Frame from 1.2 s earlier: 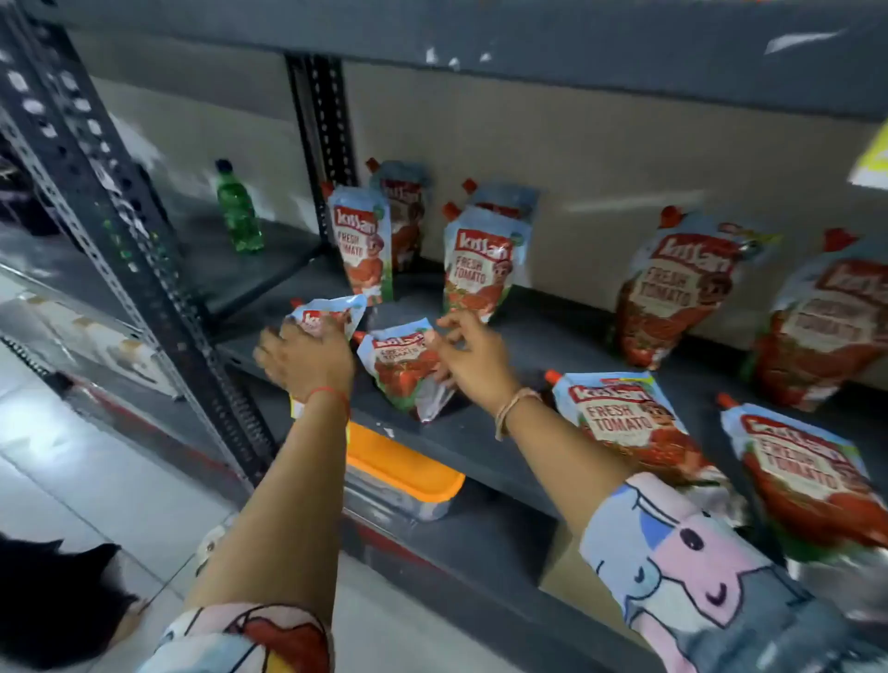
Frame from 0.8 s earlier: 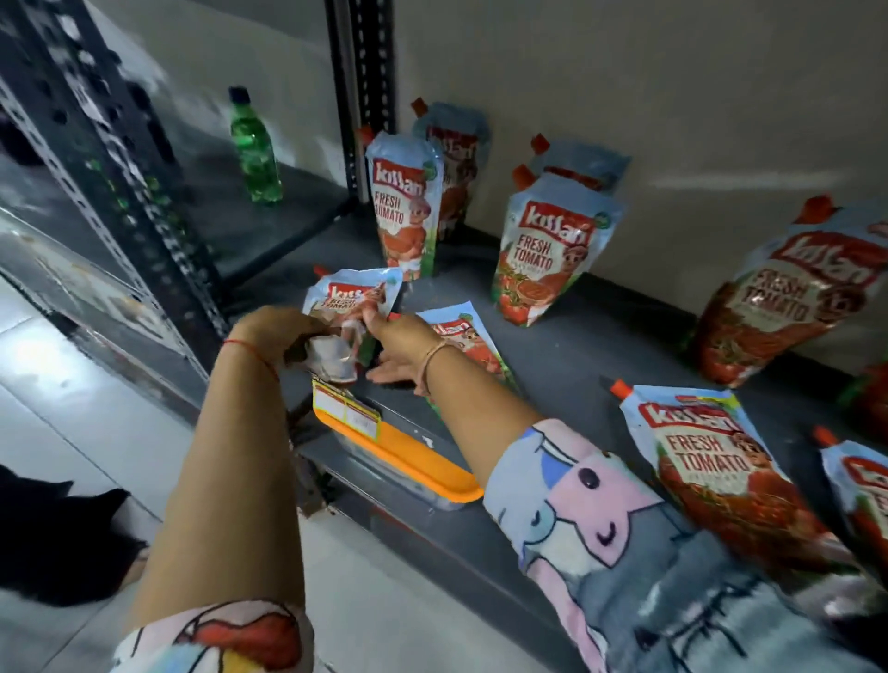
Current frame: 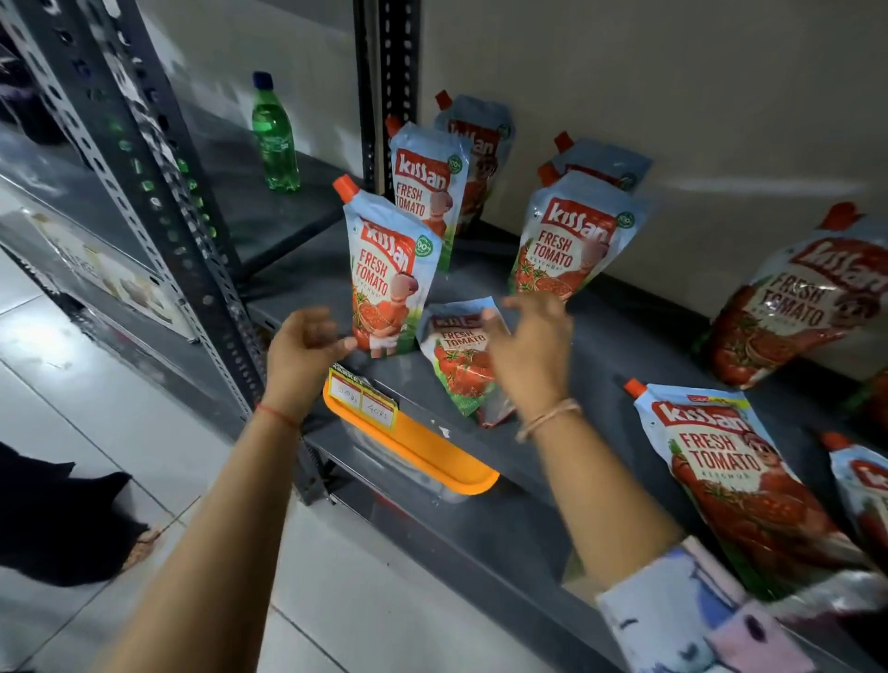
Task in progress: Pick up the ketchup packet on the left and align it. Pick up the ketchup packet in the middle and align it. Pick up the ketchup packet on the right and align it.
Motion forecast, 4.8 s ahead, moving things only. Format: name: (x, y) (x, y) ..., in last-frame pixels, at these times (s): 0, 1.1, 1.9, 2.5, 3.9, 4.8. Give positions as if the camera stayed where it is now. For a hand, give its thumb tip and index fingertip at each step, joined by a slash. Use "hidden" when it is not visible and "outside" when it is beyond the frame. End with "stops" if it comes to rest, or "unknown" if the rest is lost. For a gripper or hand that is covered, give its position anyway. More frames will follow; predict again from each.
large Kissan ketchup pouch: (735, 486) (735, 486) (807, 443) (884, 501) stops
large Kissan ketchup pouch: (864, 495) (864, 495) (864, 495) outside outside outside
left hand: (353, 345)/(335, 319) (497, 425)/(485, 395) (754, 542)/(735, 436) outside outside outside
right hand: (488, 304)/(501, 305) (649, 403)/(715, 370) (822, 545)/(870, 506) outside outside outside

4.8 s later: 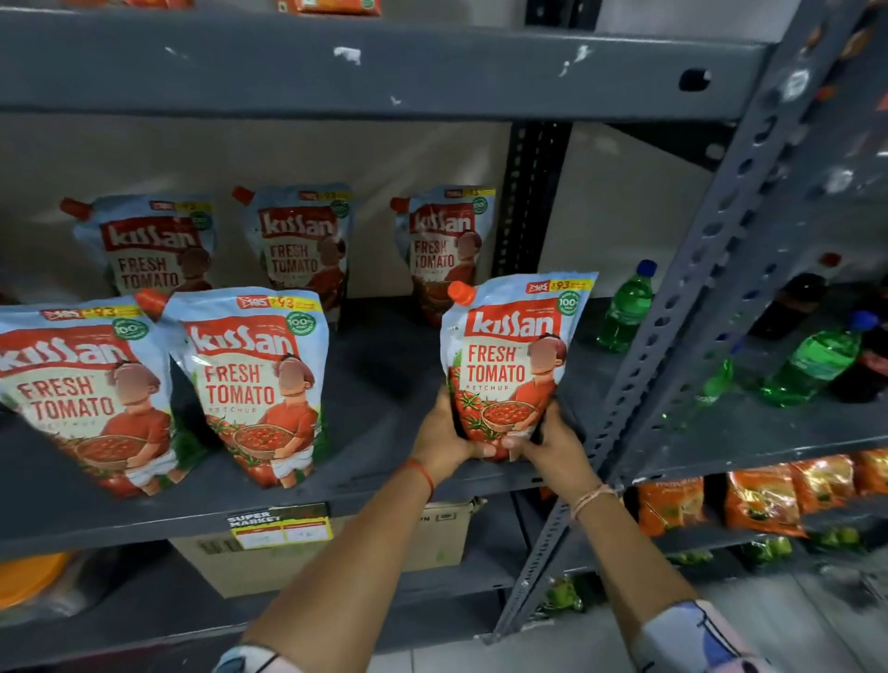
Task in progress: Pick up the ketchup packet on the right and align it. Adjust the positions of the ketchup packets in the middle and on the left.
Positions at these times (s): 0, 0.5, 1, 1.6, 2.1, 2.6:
large Kissan ketchup pouch: (86, 397) (86, 397) (86, 397) (89, 396) (51, 399) (51, 399)
large Kissan ketchup pouch: (258, 383) (258, 383) (313, 375) (343, 374) stops
left hand: (497, 453)/(468, 382) (291, 498)/(227, 455) (330, 460)/(295, 403) (126, 487)/(105, 425) (55, 502)/(8, 460) outside
right hand: (499, 438)/(522, 397) (308, 495)/(370, 412) (321, 453)/(346, 401) (146, 471)/(177, 428) (100, 522)/(170, 443) outside

